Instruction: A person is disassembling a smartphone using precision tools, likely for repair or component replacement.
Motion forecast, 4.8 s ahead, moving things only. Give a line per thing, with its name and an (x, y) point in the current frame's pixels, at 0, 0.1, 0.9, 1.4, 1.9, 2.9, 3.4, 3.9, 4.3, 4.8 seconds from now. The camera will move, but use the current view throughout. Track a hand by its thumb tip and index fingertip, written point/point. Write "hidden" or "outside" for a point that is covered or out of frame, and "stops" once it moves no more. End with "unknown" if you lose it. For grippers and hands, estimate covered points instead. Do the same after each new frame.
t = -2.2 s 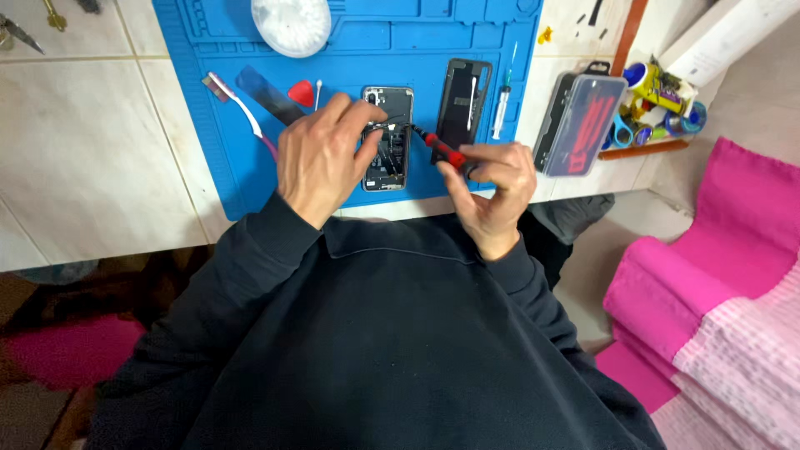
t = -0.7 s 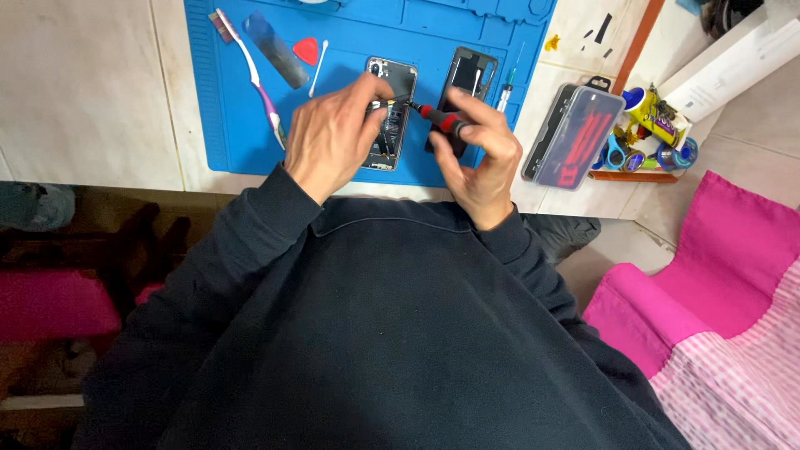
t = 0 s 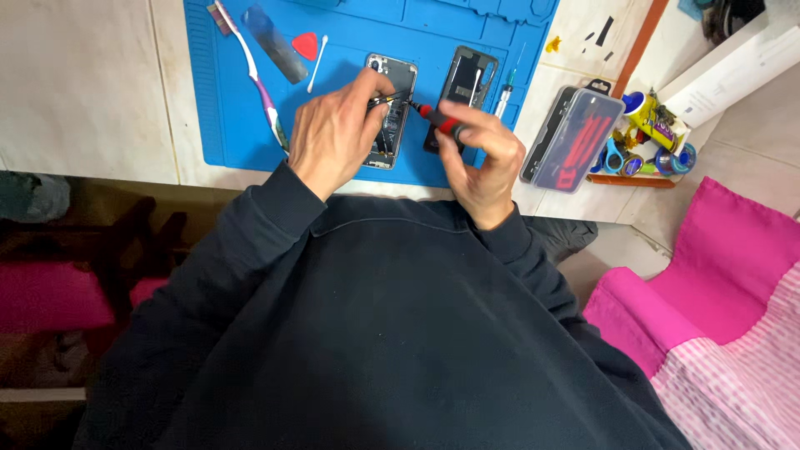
red and black precision screwdriver: (439, 119) (438, 123) (438, 121) (438, 118) (440, 121) (509, 76) (503, 80) (509, 84) (497, 83) (489, 96)
black curved tweezers: (380, 100) (381, 98) (379, 98) (378, 99) (379, 98) (377, 95) (379, 99) (375, 91) (370, 83) (366, 81)
left hand: (382, 106)/(381, 92) (382, 104)/(382, 90) (382, 104)/(382, 90) (383, 103)/(381, 87) (383, 102)/(383, 87) (382, 98)/(383, 88) (383, 104)/(386, 92) (380, 96)/(383, 84) (378, 89)/(379, 76) (369, 82)/(367, 70)
right hand: (440, 134)/(466, 137) (433, 135)/(471, 144) (434, 135)/(466, 140) (436, 136)/(466, 133) (434, 132)/(473, 139) (523, 85)/(563, 100) (515, 89)/(553, 101) (535, 90)/(572, 95) (526, 88)/(552, 63) (526, 105)/(523, 111)

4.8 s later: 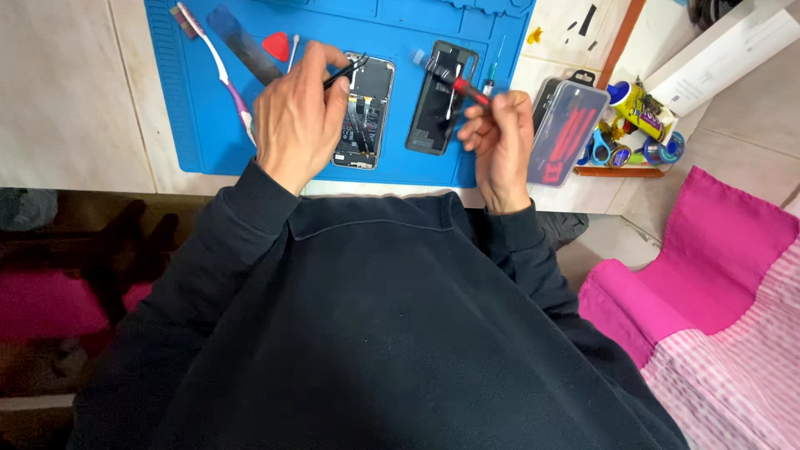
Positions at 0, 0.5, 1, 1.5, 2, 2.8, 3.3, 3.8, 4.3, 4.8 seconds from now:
red and black precision screwdriver: (466, 89) (449, 111) (444, 110) (435, 112) (434, 112) (433, 112) (434, 111) (432, 102) (433, 91) (434, 90)
black curved tweezers: (335, 77) (342, 82) (345, 80) (347, 80) (346, 82) (346, 82) (354, 78) stops
left hand: (339, 78)/(336, 67) (346, 84)/(344, 74) (348, 82)/(348, 72) (351, 80)/(349, 71) (350, 83)/(349, 74) (349, 84)/(349, 74) (354, 80)/(355, 70) (358, 76)/(358, 68) (353, 78)/(354, 69) (350, 81)/(352, 74)
right hand: (503, 97)/(502, 104) (466, 116)/(453, 106) (449, 122)/(447, 103) (437, 125)/(440, 102) (435, 125)/(439, 106) (434, 124)/(440, 110) (434, 124)/(438, 110) (438, 114)/(439, 102) (457, 106)/(436, 86) (459, 108)/(438, 86)

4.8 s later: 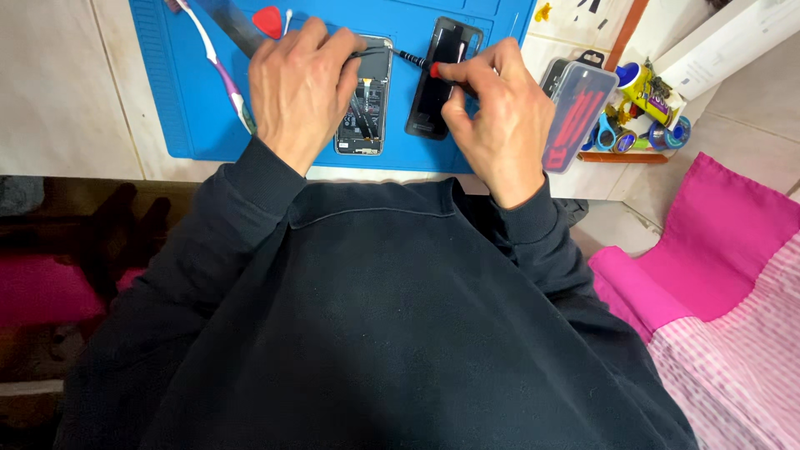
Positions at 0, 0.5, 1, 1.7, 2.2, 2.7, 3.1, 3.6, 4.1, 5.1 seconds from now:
red and black precision screwdriver: (440, 71) (443, 71) (461, 68) (449, 65) (448, 52) (445, 52) (433, 52) (433, 62) (428, 59) (425, 64)
right hand: (466, 91)/(444, 67) (465, 85)/(452, 70) (477, 77)/(476, 59) (467, 78)/(506, 68) (465, 65)/(503, 57) (468, 66)/(501, 51) (447, 72)/(468, 71) (448, 78)/(476, 82) (442, 75)/(462, 78) (434, 81)/(458, 80)

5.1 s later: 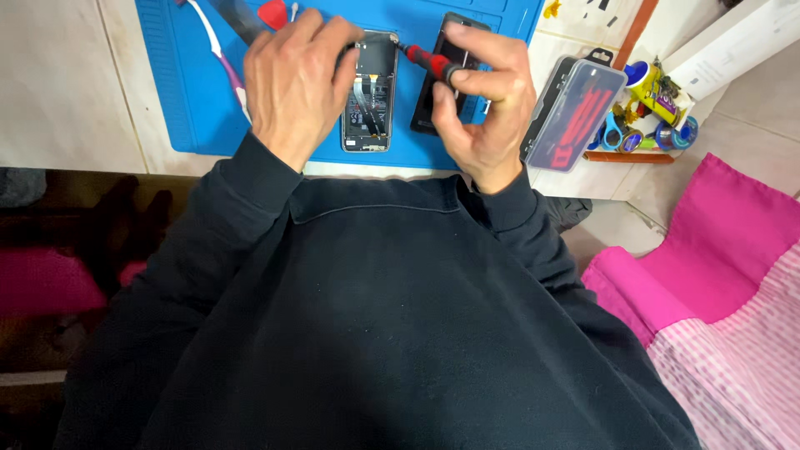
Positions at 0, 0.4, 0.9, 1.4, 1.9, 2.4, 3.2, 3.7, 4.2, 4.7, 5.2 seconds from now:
red and black precision screwdriver: (428, 61) (427, 62) (426, 62) (426, 60) (429, 60) (428, 61) (426, 55) (426, 58) (435, 57) (528, 76) (514, 65)
left hand: (353, 47)/(352, 38) (355, 47)/(355, 39) (351, 55)/(354, 48) (353, 53)/(354, 45) (353, 50)/(356, 44) (355, 50)/(355, 43) (355, 52)/(354, 46) (355, 52)/(356, 47) (358, 51)/(357, 44) (365, 49)/(365, 44) (371, 53)/(369, 41)
right hand: (437, 79)/(461, 79) (439, 76)/(462, 83) (441, 80)/(461, 84) (427, 83)/(458, 83) (428, 80)/(467, 82) (426, 81)/(465, 86) (426, 72)/(459, 72) (425, 72)/(461, 79) (433, 76)/(464, 63) (567, 83)/(574, 83) (547, 84)/(552, 76)

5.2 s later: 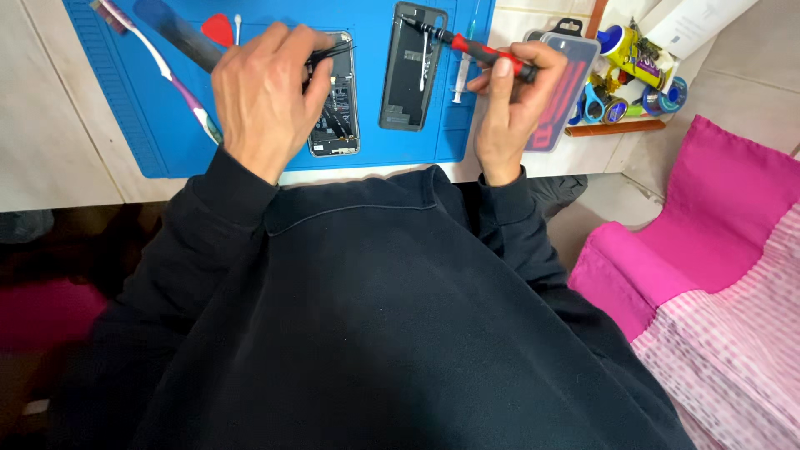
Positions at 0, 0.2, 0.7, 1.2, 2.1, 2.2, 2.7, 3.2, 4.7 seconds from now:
red and black precision screwdriver: (472, 49) (470, 48) (472, 49) (439, 51) (416, 51) (414, 52) (416, 56) (422, 62) (432, 74)
black curved tweezers: (319, 55) (319, 54) (314, 50) (280, 38) (295, 47) (297, 48) (281, 43) (302, 60) (298, 59)
left hand: (326, 55)/(322, 43) (326, 56)/(322, 41) (323, 51)/(316, 38) (286, 38)/(286, 27) (296, 49)/(296, 41) (299, 49)/(296, 40) (290, 42)/(282, 32) (307, 61)/(309, 66) (329, 67)/(331, 71)
right hand: (508, 65)/(515, 55) (504, 63)/(511, 54) (505, 62)/(511, 54) (478, 55)/(482, 50) (448, 48)/(458, 49) (444, 53)/(453, 52) (451, 48)/(459, 56) (468, 49)/(460, 55) (491, 63)/(481, 63)

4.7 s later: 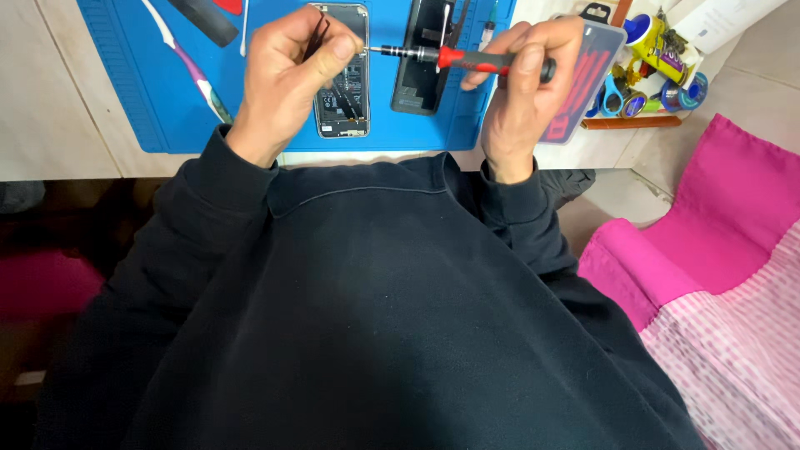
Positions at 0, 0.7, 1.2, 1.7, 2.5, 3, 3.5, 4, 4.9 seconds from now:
red and black precision screwdriver: (462, 59) (456, 58) (452, 55) (443, 57) (457, 43) (435, 46) (448, 38) (461, 34) (418, 42)
black curved tweezers: (318, 35) (310, 25) (307, 24) (302, 21) (287, 24) (315, 24) (260, 29) (282, 50) (291, 66)
left hand: (350, 46)/(351, 50) (344, 30)/(352, 39) (339, 24)/(338, 41) (334, 21)/(331, 40) (324, 22)/(328, 1) (321, 24)/(311, 13) (283, 18)/(281, 16) (302, 39)/outside (301, 68)/(297, 53)
right hand: (528, 51)/(514, 50) (514, 62)/(510, 56) (506, 66)/(507, 57) (488, 74)/(503, 66) (484, 71)/(516, 57) (454, 59)/(474, 51) (476, 47)/(497, 41) (497, 39)/(502, 41) (434, 63)/(443, 44)

